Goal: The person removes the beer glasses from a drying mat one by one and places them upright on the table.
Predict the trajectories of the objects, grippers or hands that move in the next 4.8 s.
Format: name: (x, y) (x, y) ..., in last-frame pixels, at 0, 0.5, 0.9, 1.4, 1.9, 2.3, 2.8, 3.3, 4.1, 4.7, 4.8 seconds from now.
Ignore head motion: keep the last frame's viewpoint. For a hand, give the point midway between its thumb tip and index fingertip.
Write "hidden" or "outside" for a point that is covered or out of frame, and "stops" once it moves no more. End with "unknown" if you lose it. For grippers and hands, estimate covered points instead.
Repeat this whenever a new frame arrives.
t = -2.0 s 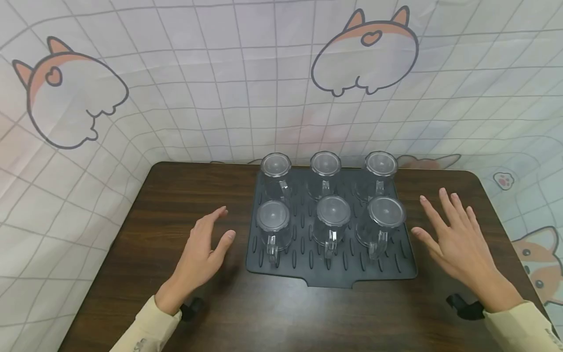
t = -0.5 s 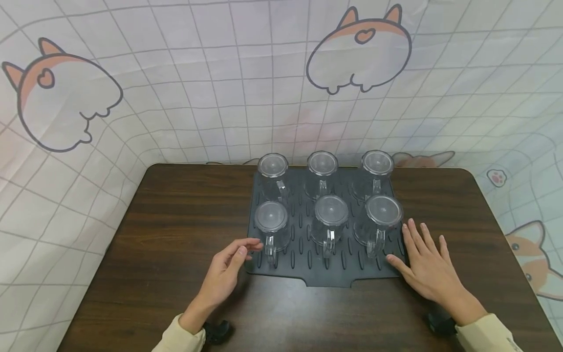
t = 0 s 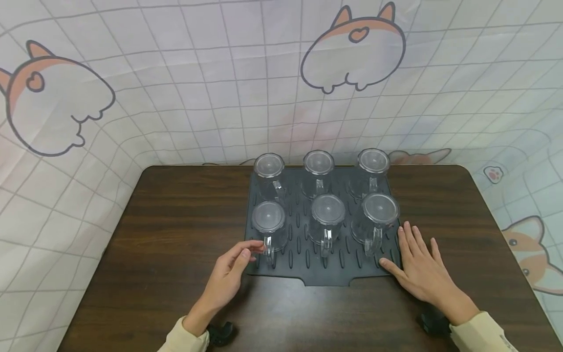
clear glass beer mug: (270, 229) (270, 229) (270, 229) (269, 228) (271, 230) (273, 232) (273, 229) (268, 224) (271, 212) (268, 208) (268, 207)
left hand: (257, 245) (265, 249) (271, 253) (270, 255) (271, 257) (271, 258) (268, 256) (264, 250) (261, 240) (256, 236) (257, 236)

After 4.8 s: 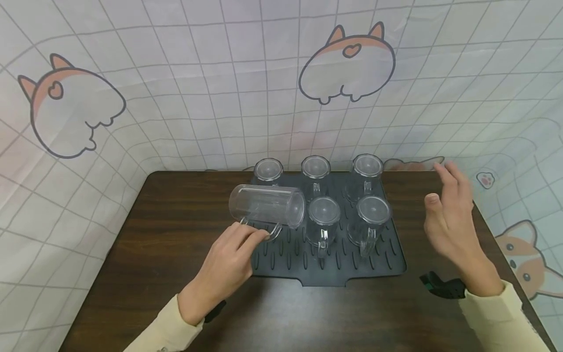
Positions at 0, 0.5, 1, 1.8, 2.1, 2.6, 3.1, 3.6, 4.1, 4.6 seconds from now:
clear glass beer mug: (267, 206) (265, 207) (267, 208) (271, 210) (272, 211) (271, 211) (273, 211) (276, 204) (281, 198) (282, 192)
left hand: (257, 234) (259, 237) (263, 238) (271, 242) (273, 243) (274, 244) (278, 243) (277, 243) (255, 226) (243, 226)
right hand: (427, 176) (380, 187) (335, 193) (304, 208) (303, 210) (302, 211) (303, 211) (306, 205) (311, 202) (314, 196)

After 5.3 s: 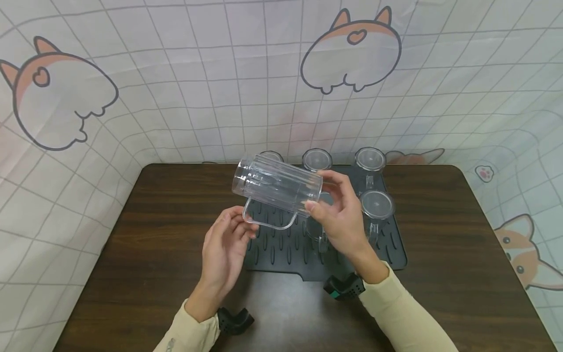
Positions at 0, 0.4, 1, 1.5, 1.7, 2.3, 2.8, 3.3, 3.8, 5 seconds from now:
clear glass beer mug: (278, 184) (274, 186) (273, 187) (274, 186) (274, 187) (276, 186) (276, 186) (275, 187) (270, 185) (238, 178)
left hand: (239, 211) (237, 213) (240, 209) (244, 209) (244, 210) (248, 211) (248, 213) (246, 214) (249, 214) (227, 209)
right hand: (312, 189) (308, 192) (305, 192) (306, 193) (307, 193) (309, 190) (310, 187) (333, 176) (360, 172) (390, 191)

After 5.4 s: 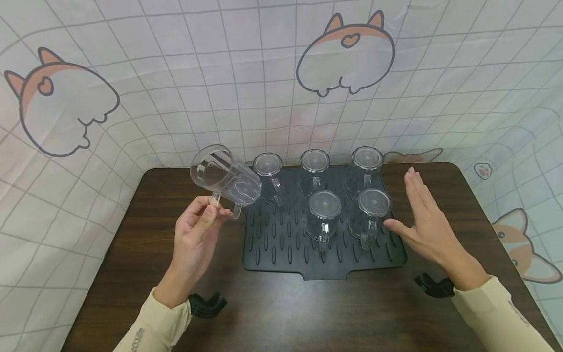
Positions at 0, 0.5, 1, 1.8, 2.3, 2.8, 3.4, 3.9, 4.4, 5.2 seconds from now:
left hand: (219, 207) (214, 202) (213, 199) (222, 191) (225, 187) (228, 184) (230, 182) (231, 181) (231, 181) (216, 182)
right hand: (389, 197) (387, 214) (382, 225) (374, 239) stops

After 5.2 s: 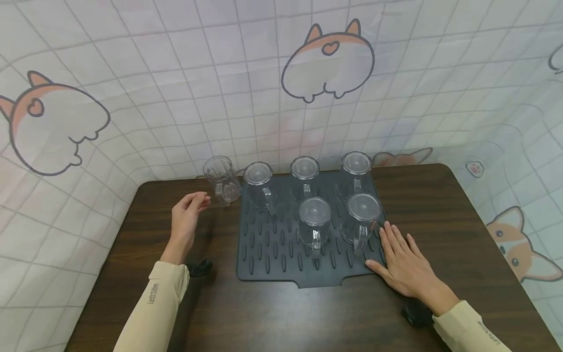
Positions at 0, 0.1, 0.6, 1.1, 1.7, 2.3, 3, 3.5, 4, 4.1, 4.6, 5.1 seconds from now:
left hand: (208, 192) (206, 193) (213, 192) (228, 198) (259, 212) (283, 229) (300, 238) (308, 240) (313, 241) (314, 243) (318, 243) (319, 245)

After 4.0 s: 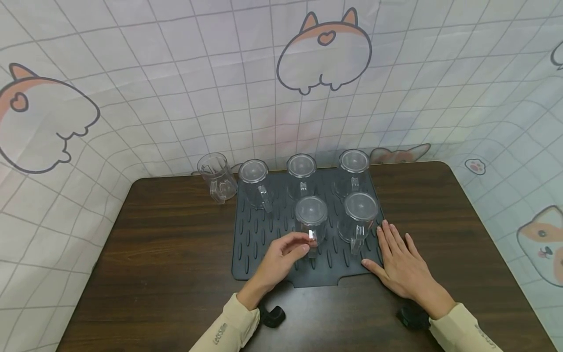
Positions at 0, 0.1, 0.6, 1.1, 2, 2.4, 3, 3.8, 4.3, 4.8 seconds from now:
clear glass beer mug: (311, 223) (311, 223) (311, 223) (310, 222) (310, 223) (309, 224) (310, 224) (309, 219) (305, 214) (302, 213)
left hand: (309, 241) (310, 242) (315, 243) (315, 245) (312, 246) (310, 247) (306, 249) (299, 247) (293, 245) (289, 243)

